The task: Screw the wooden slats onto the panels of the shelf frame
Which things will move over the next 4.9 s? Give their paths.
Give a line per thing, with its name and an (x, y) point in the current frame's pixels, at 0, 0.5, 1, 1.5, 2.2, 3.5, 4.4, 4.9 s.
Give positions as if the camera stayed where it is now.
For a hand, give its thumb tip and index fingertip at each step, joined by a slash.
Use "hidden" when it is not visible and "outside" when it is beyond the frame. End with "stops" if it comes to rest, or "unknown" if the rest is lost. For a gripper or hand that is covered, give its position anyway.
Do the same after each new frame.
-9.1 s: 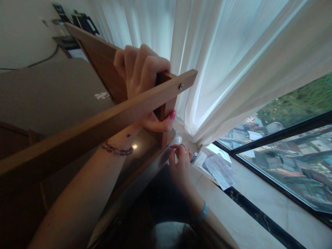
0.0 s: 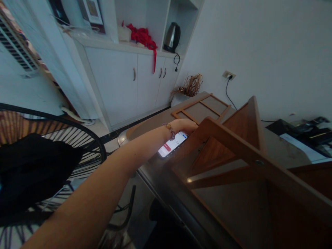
wooden shelf frame: hidden hidden (273, 190) outside stops

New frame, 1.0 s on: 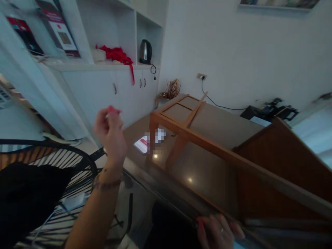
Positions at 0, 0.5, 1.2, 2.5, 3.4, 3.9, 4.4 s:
wooden shelf frame: (233, 159) (276, 179) (276, 179) (276, 179) (276, 179) (276, 179) (288, 196)
left hand: (111, 110)/(120, 115) outside outside outside outside unknown
right hand: (201, 218)/(199, 223) outside outside outside unknown

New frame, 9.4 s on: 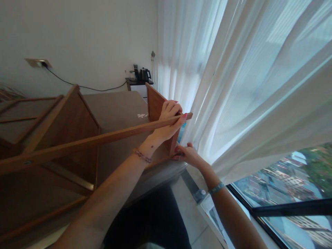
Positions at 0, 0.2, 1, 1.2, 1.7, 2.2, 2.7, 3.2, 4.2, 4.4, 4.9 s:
small metal screw: hidden hidden (186, 160) (184, 160) (181, 160) (177, 161) stops
left hand: (186, 115)/(181, 117) (186, 116)/(181, 118) (188, 116)/(181, 117) (190, 117)/(180, 118) stops
right hand: (173, 159)/(175, 153) (174, 157)/(176, 154) (195, 160)/(187, 160) (190, 167)/(184, 170) (182, 165)/(180, 168) (178, 164)/(176, 165) (179, 160)/(177, 162) (181, 159)/(179, 160) (179, 163)/(178, 164) stops

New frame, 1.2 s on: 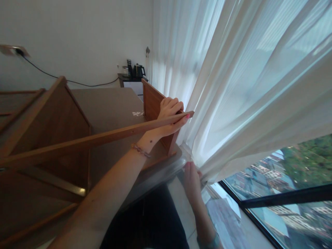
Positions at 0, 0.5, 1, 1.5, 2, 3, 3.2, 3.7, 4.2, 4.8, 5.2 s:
wooden shelf frame: (83, 142) (82, 144) (82, 145) (81, 146) (81, 146) (80, 148) (80, 149) (78, 148) stops
small metal screw: (182, 159) (178, 160) (175, 160) (175, 158) (175, 157) (175, 160) (174, 160) (175, 159) (174, 158) hidden hidden
left hand: (191, 116)/(180, 117) (191, 115)/(180, 117) (192, 117)/(182, 118) (191, 117)/(187, 116) (191, 116)/(182, 118) stops
right hand: (189, 166)/(182, 169) (180, 164)/(178, 167) (176, 164)/(174, 164) (177, 160)/(174, 161) (178, 159)/(177, 159) (177, 162)/(176, 163) stops

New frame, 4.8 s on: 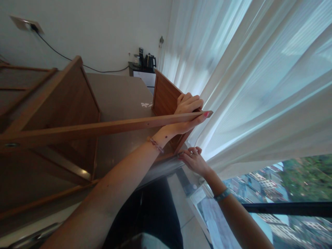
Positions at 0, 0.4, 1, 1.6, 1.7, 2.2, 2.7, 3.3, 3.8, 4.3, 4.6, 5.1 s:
wooden shelf frame: (91, 130) (91, 130) (92, 130) (90, 130) (90, 130) (90, 130) (91, 130) (94, 132) (95, 132) (97, 131) (128, 127) (122, 127)
right hand: (180, 158)/(179, 158) (180, 158)/(180, 157) (180, 157)/(179, 157) (180, 158)/(179, 157) (180, 157)/(179, 158) (181, 157)/(179, 158) (180, 157)/(180, 157) (181, 160)/(179, 161) (180, 159)/(177, 164) (178, 161)/(179, 161) (177, 165)/(174, 162) (177, 161)/(175, 159)

